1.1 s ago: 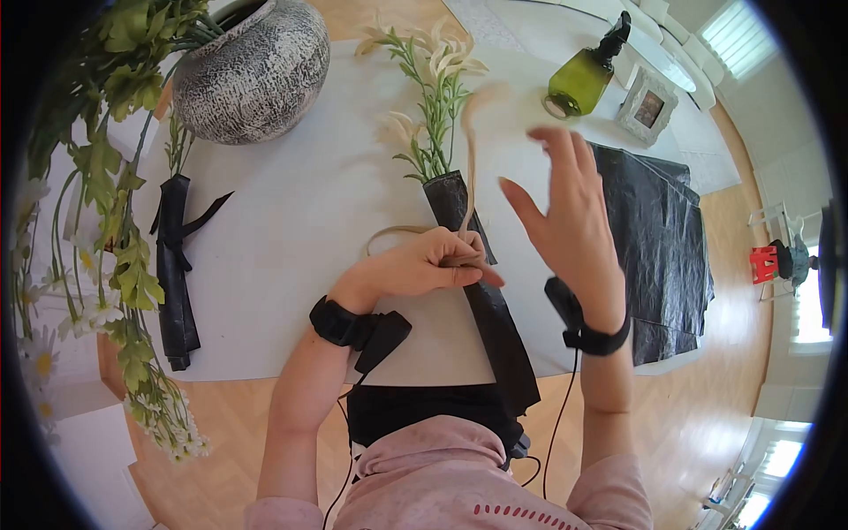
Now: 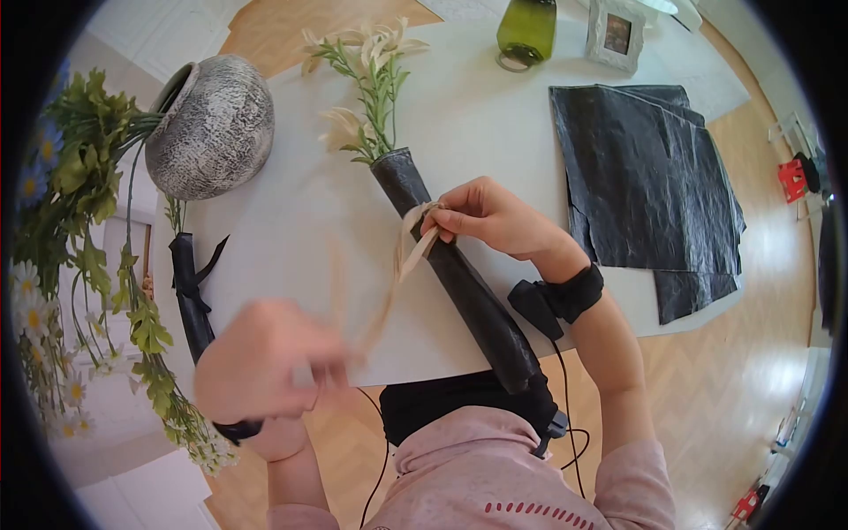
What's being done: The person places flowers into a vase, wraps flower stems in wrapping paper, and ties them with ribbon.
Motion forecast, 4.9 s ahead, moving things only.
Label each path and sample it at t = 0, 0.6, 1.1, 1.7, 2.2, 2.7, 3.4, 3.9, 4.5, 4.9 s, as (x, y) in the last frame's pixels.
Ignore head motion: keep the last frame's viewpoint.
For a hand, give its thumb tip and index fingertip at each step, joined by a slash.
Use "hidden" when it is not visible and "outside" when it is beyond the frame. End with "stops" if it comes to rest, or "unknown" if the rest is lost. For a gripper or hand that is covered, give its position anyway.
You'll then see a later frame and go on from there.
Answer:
beige ribbon: (419, 232) (428, 231) (445, 223) (433, 241) (432, 232) (435, 233) (422, 235) (404, 241) (410, 249) (415, 243)
left hand: (336, 358)/(330, 346) (408, 214)/(436, 204) (435, 222)/(443, 203) (410, 223)/(385, 245) (303, 243)/(289, 267) (327, 246)/(323, 227) (395, 248)/(385, 259) (373, 248)/(367, 254) (416, 238)/(407, 239) (401, 219)/(399, 216)
right hand: (435, 213)/(428, 228) (442, 245)/(430, 236) (449, 212)/(447, 210) (450, 220)/(450, 219) (466, 208)/(467, 207) (520, 153)/(511, 144) (457, 234)/(480, 235) (423, 213)/(407, 226) (412, 262)/(407, 253) (413, 237)/(421, 263)

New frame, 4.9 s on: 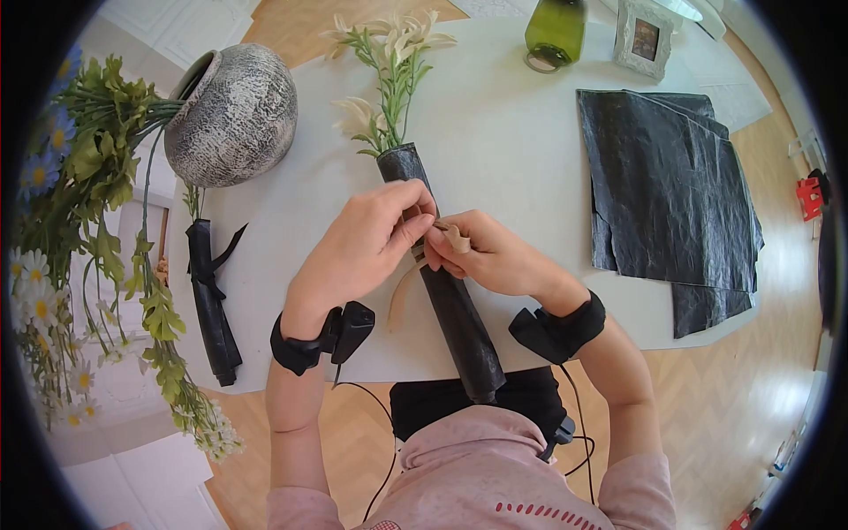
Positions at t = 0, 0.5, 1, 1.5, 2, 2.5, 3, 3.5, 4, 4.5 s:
cream lily bouquet wrapped in black paper: (415, 192) (415, 192) (415, 192) (415, 192) (415, 192) (415, 192) (415, 192) (390, 209) (309, 200) (364, 180)
beige ribbon: (437, 242) (438, 229) (441, 249) (448, 266) (443, 250) (437, 255) (439, 258) (415, 273) (352, 269) (401, 290)
left hand: (425, 217)/(423, 215) (430, 247)/(415, 208) (453, 265)/(440, 230) (442, 274)/(442, 255) (437, 256)/(439, 241) (407, 248)/(406, 253) (371, 224)/(371, 229) (416, 190)/(401, 159) (349, 179)/(331, 132) (412, 164)/(391, 106)
right hand: (435, 237)/(442, 263) (451, 200)/(444, 235) (444, 221)/(440, 252) (454, 277)/(455, 256) (466, 242)/(467, 250) (470, 247)/(486, 240) (501, 245)/(482, 219) (451, 290)/(471, 290) (512, 253)/(519, 232) (377, 287)/(376, 254)

